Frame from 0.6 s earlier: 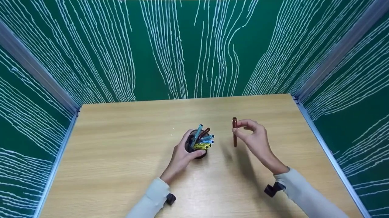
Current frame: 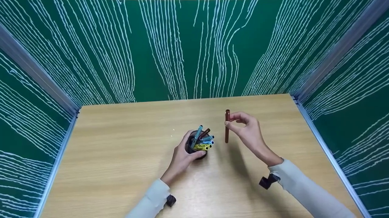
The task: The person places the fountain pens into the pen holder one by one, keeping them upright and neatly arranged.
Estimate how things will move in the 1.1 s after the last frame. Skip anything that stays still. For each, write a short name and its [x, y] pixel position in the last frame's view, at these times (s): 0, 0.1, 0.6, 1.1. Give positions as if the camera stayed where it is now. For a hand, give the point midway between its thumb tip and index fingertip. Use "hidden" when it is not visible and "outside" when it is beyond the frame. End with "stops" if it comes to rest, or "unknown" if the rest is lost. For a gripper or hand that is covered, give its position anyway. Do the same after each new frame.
dark red fountain pen: [227, 127] [226, 125] [216, 122] [208, 121]
right hand: [235, 120] [233, 119] [223, 115] [216, 115]

